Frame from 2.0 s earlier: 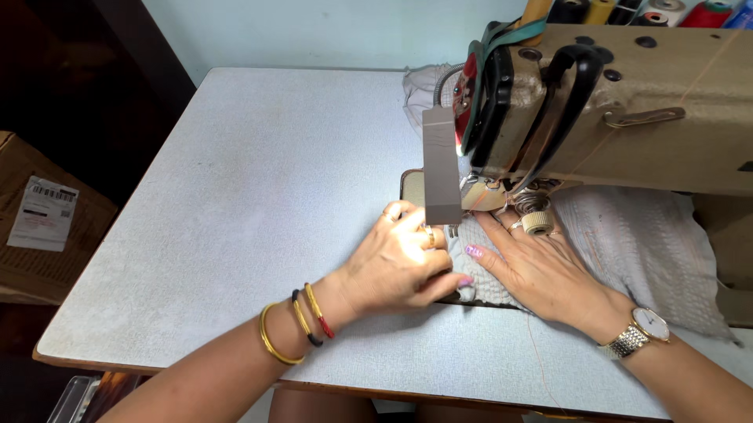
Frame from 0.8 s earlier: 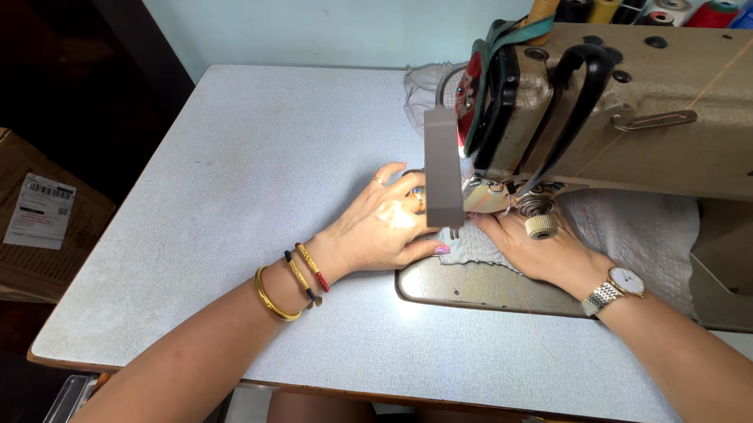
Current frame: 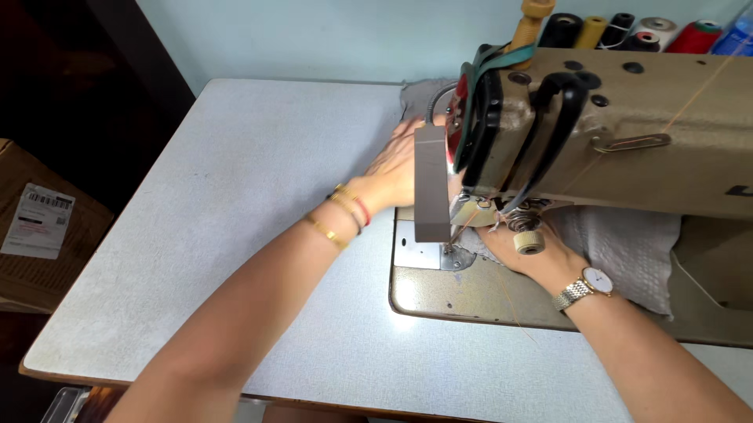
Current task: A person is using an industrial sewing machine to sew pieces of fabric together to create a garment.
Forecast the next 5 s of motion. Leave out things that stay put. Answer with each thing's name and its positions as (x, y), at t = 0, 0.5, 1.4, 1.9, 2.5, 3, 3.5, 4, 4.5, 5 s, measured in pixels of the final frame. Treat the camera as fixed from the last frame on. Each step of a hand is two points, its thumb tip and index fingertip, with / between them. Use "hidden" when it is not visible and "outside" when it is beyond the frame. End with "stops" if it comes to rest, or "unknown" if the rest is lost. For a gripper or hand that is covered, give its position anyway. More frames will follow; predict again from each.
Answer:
gray smocked fabric piece: (576, 223) (383, 116) (260, 279) (273, 280) (289, 287) (302, 298) (311, 297) (319, 286) (329, 279) (334, 301)
left hand: (454, 182)/(444, 175) (407, 178)/(397, 171) (407, 338)/(435, 281) (437, 352)/(448, 278) (451, 340)/(449, 269) (462, 325)/(435, 246) (474, 304)/(436, 228) (476, 277)/(442, 195) (450, 269)/(419, 250) (451, 292)/(424, 237)
right hand: (454, 197)/(454, 162) (522, 213)/(535, 240) (488, 282)/(459, 276) (493, 276)/(461, 259) (496, 269)/(465, 249) (496, 280)/(460, 269) (501, 273)/(468, 261) (506, 270)/(472, 259) (516, 264)/(476, 249) (499, 280)/(459, 268)

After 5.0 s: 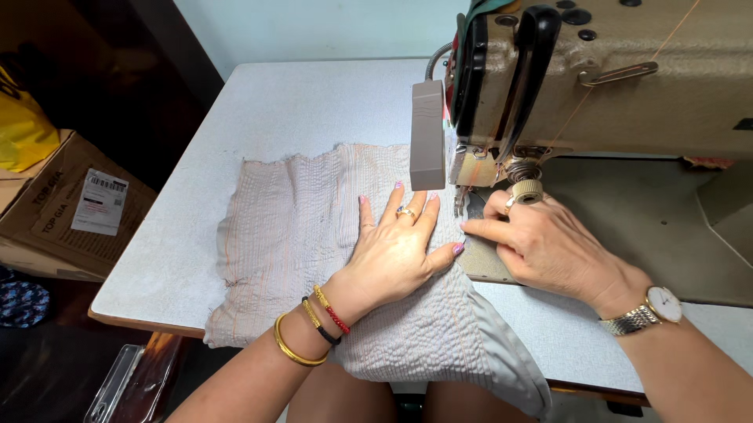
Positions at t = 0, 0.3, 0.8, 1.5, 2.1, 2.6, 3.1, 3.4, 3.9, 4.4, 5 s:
gray smocked fabric piece: (347, 258) (349, 253) (358, 249) (359, 247) (359, 249) (361, 235) (382, 164) (544, 209) (551, 206) stops
left hand: (458, 250)/(434, 200) (460, 243)/(436, 191) (456, 223)/(430, 195) (470, 240)/(440, 161) (471, 254)/(433, 179) (371, 292)/(386, 284) (400, 152)/(410, 154) (442, 161)/(439, 153) (507, 296)/(473, 250) (484, 294)/(472, 247) (473, 289)/(467, 239)
right hand: (507, 239)/(467, 227) (509, 233)/(472, 222) (511, 228)/(477, 216) (515, 228)/(480, 215) (527, 218)/(488, 203) (487, 180)/(505, 190) (540, 236)/(526, 239) (497, 291)/(511, 305) (501, 245)/(480, 215) (486, 239)/(470, 205) (479, 234)/(466, 202)

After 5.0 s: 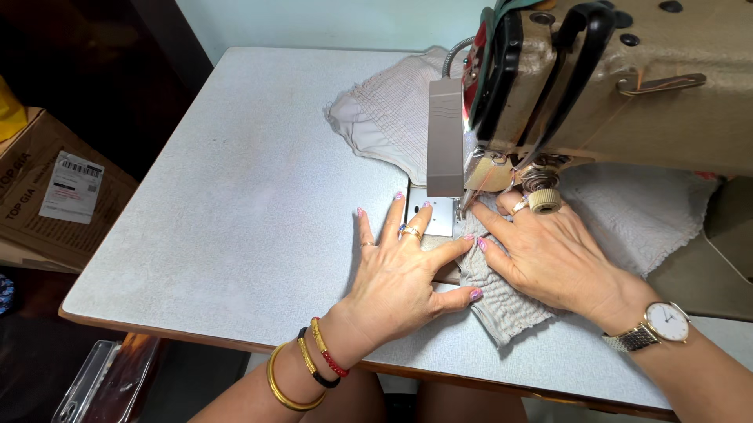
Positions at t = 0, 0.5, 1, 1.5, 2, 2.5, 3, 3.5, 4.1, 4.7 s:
gray smocked fabric piece: (559, 211) (558, 207) (562, 200) (564, 205) (567, 201) (572, 198) (572, 193) (576, 190) (573, 189) (577, 184)
left hand: (478, 297)/(471, 244) (471, 288)/(472, 227) (468, 272)/(475, 247) (469, 274)/(461, 264) (456, 260)/(458, 243) (437, 254)/(451, 242) (434, 241)/(449, 232) (428, 230)/(449, 220) (428, 231)/(446, 226) (428, 160)/(442, 147)
right hand: (484, 239)/(471, 205) (491, 231)/(475, 193) (495, 251)/(484, 217) (474, 293)/(480, 238) (466, 271)/(479, 222) (457, 253)/(476, 209) (458, 241)/(478, 192) (447, 212)/(476, 174) (476, 240)/(481, 204) (488, 226)/(494, 208)

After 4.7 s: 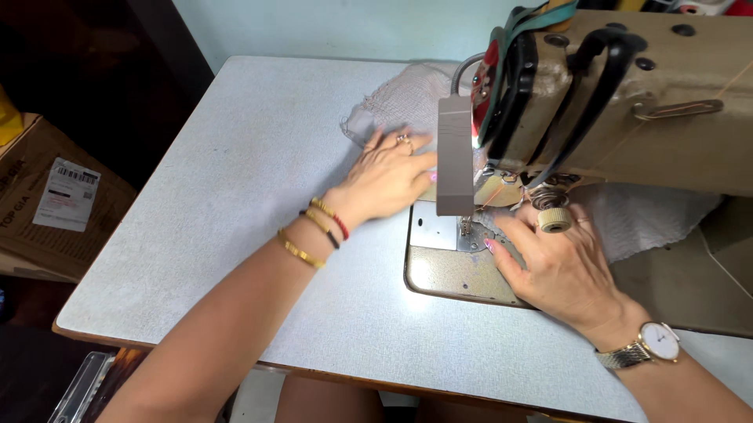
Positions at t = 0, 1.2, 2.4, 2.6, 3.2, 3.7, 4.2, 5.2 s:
gray smocked fabric piece: (582, 200) (303, 258) (326, 263) (327, 262) (326, 262) (330, 262) (330, 260) (338, 262)
left hand: (432, 174)/(445, 160) (432, 245)/(420, 223) (468, 334)/(469, 243) (471, 331)/(474, 240) (473, 322)/(475, 237) (467, 307)/(473, 250) (467, 289)/(475, 246) (446, 287)/(449, 263)
right hand: (493, 242)/(499, 223) (517, 229)/(508, 216) stops

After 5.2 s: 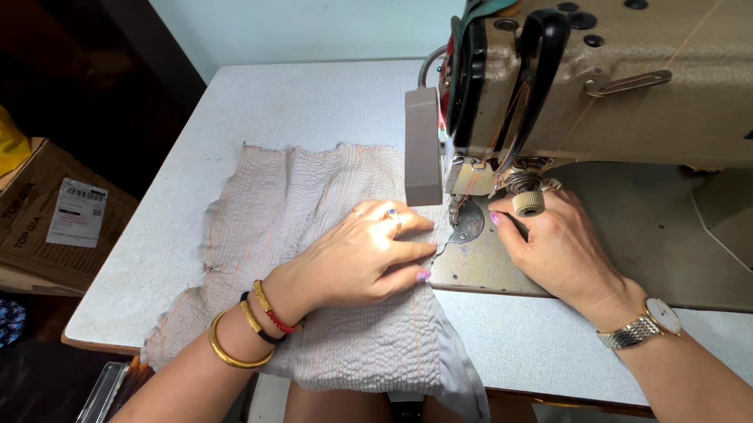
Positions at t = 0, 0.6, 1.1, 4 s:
left hand: (427, 277)/(431, 254) (442, 298)/(435, 248) (461, 300)/(454, 241) (439, 304)/(431, 274)
right hand: (501, 214)/(494, 211) (498, 214)/(490, 208) (492, 214)/(485, 209) (671, 274)/(649, 256)

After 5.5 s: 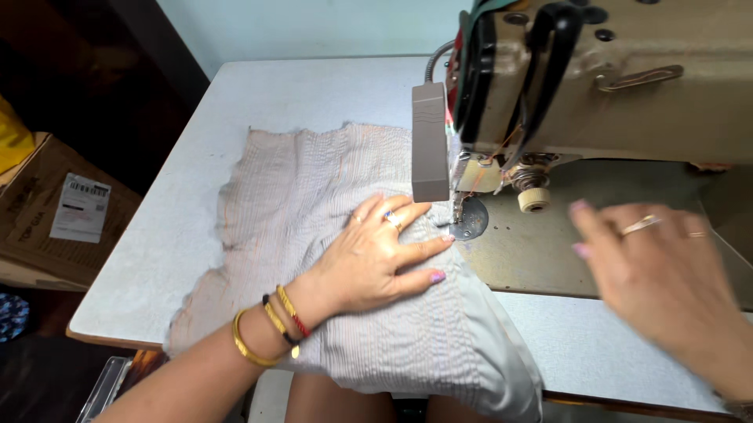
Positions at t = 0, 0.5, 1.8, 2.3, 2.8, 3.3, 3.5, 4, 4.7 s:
gray smocked fabric piece: (341, 253) (349, 250) (350, 243) (346, 234) (346, 238) (348, 231) (350, 229) (351, 230) (357, 230)
green-handled thread snips: hidden (668, 236) (668, 236) (668, 236) (668, 236) (668, 236) (668, 236) (640, 214) hidden
left hand: (437, 278)/(450, 243) (445, 255)/(446, 237) (441, 259)/(462, 225) (431, 244)/(454, 229) (448, 305)/(469, 257) (450, 285)/(469, 241) (451, 273)/(470, 231) (425, 176)/(422, 172) (421, 182)/(426, 155)
right hand: (582, 249)/(574, 213) (492, 307)/(470, 277) (511, 302)/(460, 262) (499, 292)/(463, 273) (498, 285)/(468, 266) (504, 278)/(470, 244) (508, 270)/(472, 233) (653, 242)/(648, 238) (490, 186)/(494, 186)

